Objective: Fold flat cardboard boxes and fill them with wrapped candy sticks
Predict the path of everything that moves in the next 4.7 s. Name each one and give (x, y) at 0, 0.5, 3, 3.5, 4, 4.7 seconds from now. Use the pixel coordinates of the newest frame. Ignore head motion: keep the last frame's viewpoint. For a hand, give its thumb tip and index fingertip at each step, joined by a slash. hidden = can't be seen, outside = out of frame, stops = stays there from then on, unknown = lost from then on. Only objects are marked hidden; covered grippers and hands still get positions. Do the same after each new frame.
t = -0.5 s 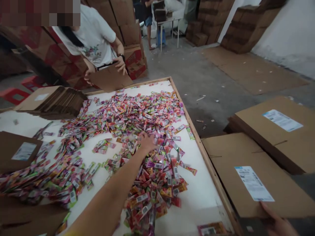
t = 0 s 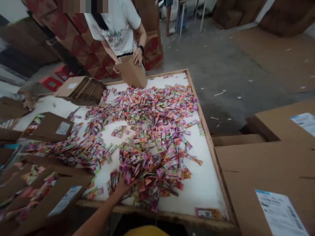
brown cardboard box with label: hidden hidden (94, 207) (102, 203) (106, 203) (112, 203)
bunch of wrapped candy sticks: (135, 174) (146, 141) hidden hidden hidden hidden
left hand: (136, 174)/(135, 175) (142, 135)/(143, 131) (87, 180)/(88, 165) (88, 183)/(98, 167) unknown

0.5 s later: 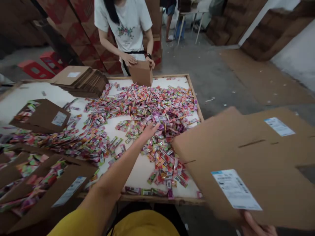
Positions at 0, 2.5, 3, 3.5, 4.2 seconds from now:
brown cardboard box with label: hidden (116, 187) (125, 183) (127, 184) (131, 184)
left hand: (158, 125)/(156, 123) (103, 165)/(102, 152) (109, 166)/(115, 153) unknown

